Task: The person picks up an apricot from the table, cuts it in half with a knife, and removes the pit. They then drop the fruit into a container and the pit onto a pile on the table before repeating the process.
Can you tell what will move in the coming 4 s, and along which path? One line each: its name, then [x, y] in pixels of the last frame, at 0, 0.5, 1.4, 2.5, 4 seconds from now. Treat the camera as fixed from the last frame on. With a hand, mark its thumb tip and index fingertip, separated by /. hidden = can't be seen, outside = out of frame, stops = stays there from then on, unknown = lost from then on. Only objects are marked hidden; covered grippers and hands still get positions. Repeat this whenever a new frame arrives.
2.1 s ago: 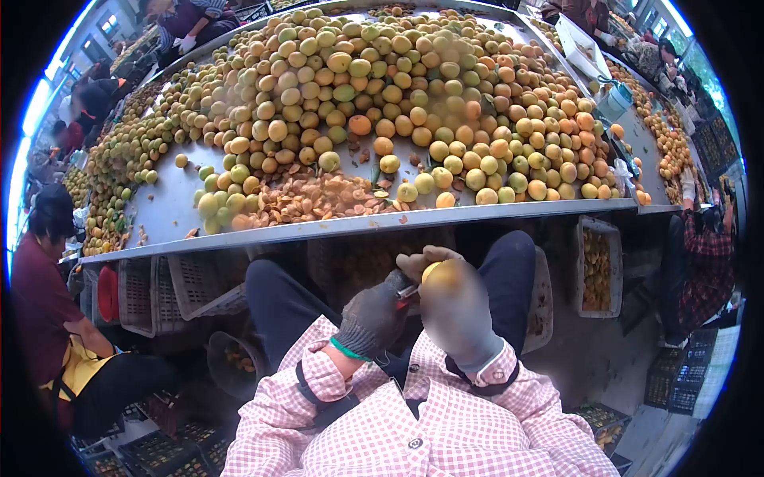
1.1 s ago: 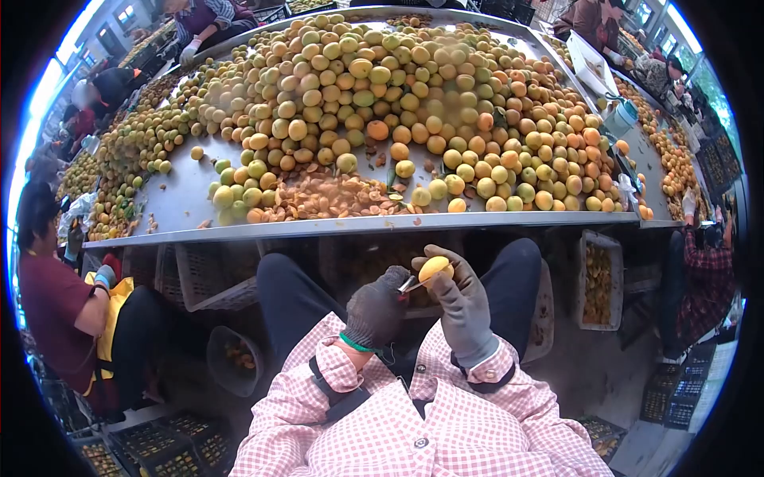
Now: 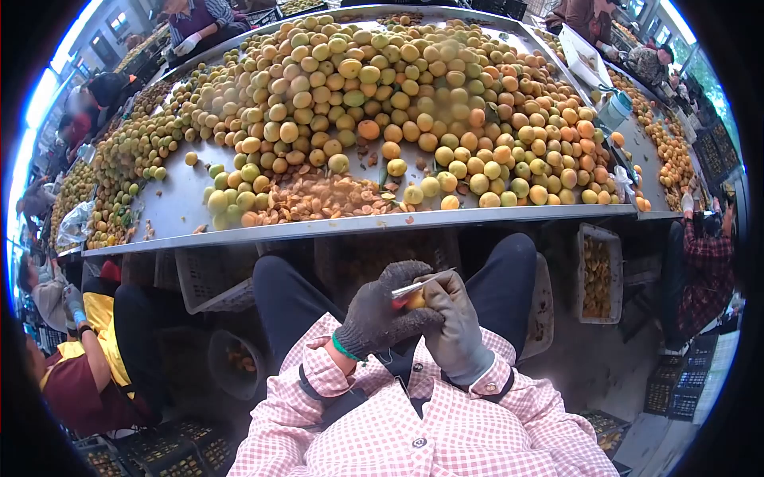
red-handled curved knife: [408, 292] [386, 244] [371, 263] [343, 270] [311, 227]
orange-yellow apricot: [419, 297] [442, 274] [410, 316] [412, 327] [418, 284]
left hand: [436, 317]/[418, 265] [413, 257]/[411, 243] [398, 274]/[412, 257] [368, 265]/[378, 264] [324, 213]/[338, 225]
right hand: [432, 288]/[423, 285] [472, 256]/[436, 253] [390, 327]/[377, 317] [402, 333]/[396, 316] [435, 258]/[409, 259]

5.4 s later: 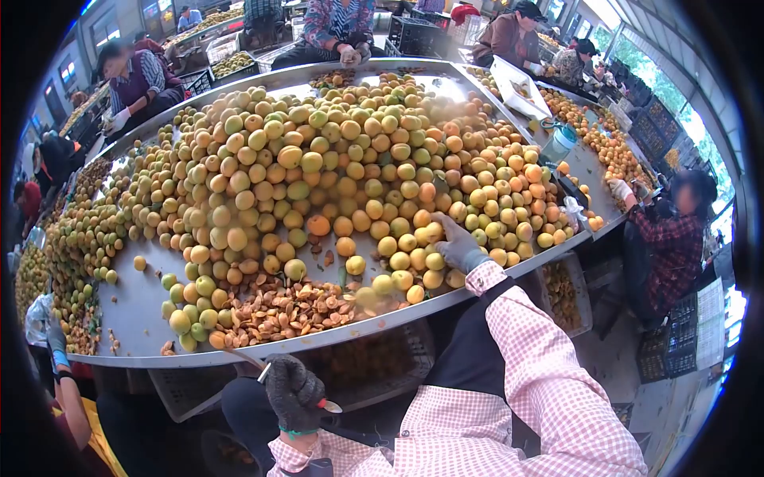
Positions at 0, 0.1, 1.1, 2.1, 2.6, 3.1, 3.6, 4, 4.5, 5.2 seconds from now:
red-handled curved knife: [267, 371] [277, 365] [316, 359] [313, 375] [263, 392] [248, 398] [248, 395] [254, 391] [386, 404] [404, 394]
handful of yellow apricots: hidden hidden [462, 255] [450, 235] [217, 304] [181, 318] [170, 344] stops
yellow-green apricot: hidden hidden hidden hidden hidden hidden [174, 294] [239, 332] [404, 405] [430, 404]
left hand: [274, 364]/[287, 369] [287, 357]/[299, 364] [333, 356]/[338, 359] [331, 371]/[336, 369] [278, 393]/[286, 385] [262, 397]/[265, 389] [260, 395]/[265, 387] [269, 390]/[273, 383] [401, 423]/[394, 393] [402, 418]/[388, 401]
right hand: [440, 243]/[438, 215] [438, 238]/[436, 213] [461, 266]/[456, 247] [459, 225]/[452, 215] [225, 261]/[210, 285] [187, 325]/[170, 301] [173, 301]/[166, 294] [225, 311]/[226, 319] [388, 398]/[382, 390] [416, 429]/[411, 394]

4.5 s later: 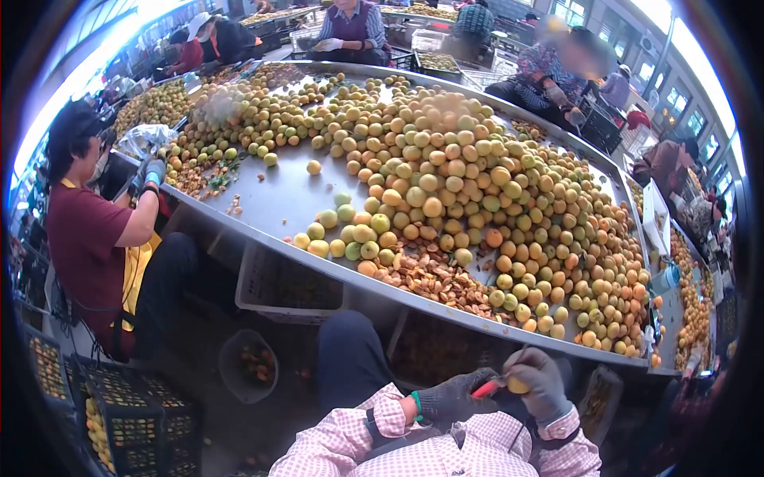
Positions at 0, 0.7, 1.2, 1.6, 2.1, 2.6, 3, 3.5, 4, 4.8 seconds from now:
red-handled curved knife: [492, 384] [506, 383] [499, 394] [513, 389] [512, 387] [502, 398] [493, 406] [493, 404] [527, 353] [506, 400]
yellow-green apricot: [519, 383] [524, 397] [520, 401] [530, 399] [524, 397] [516, 405] [515, 411] [512, 408] [550, 390] [552, 397]
left hand: [495, 402]/[501, 379] [493, 401]/[493, 383] [494, 424]/[497, 399] [502, 409]/[506, 402] [502, 407]/[498, 396] [491, 414]/[495, 393] [478, 419]/[483, 405] [481, 418]/[489, 401] [519, 385]/[523, 365] [496, 412]/[495, 400]
right hand: [513, 372]/[511, 366] [507, 410]/[518, 383] [504, 408]/[511, 392] [512, 411]/[515, 396] [511, 402]/[509, 386] [501, 419]/[508, 389] [499, 426]/[506, 402] [496, 416]/[510, 394] [538, 404]/[547, 372] [534, 410]/[552, 382]

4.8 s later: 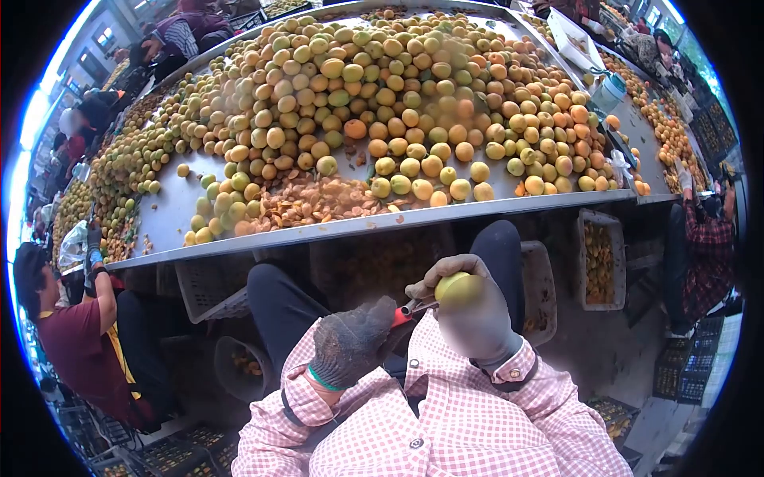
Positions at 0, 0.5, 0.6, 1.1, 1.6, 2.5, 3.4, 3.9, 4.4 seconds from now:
red-handled curved knife: [409, 309] [413, 302] [419, 297] [429, 285] [424, 292] [412, 292] [413, 308] [416, 285] [408, 285]
yellow-green apricot: [457, 291] [458, 289] [458, 287] [460, 268] [455, 269] [459, 283] [449, 293] [447, 267] [445, 262]
left hand: [404, 328]/[391, 314] [401, 316]/[397, 300] [405, 310]/[402, 295] [435, 311]/[421, 289] [432, 317]/[417, 293] [413, 319]/[410, 290] [404, 319]/[414, 289] [407, 303]/[409, 280] [396, 301]/[396, 284]
right hand: [433, 317]/[445, 270] [435, 307]/[450, 267] [438, 300]/[452, 263] [463, 279]/[436, 245] [483, 273]/[431, 244] [435, 306]/[445, 256] [421, 320]/[437, 276] [466, 270]/[430, 246] [457, 267]/[430, 239]

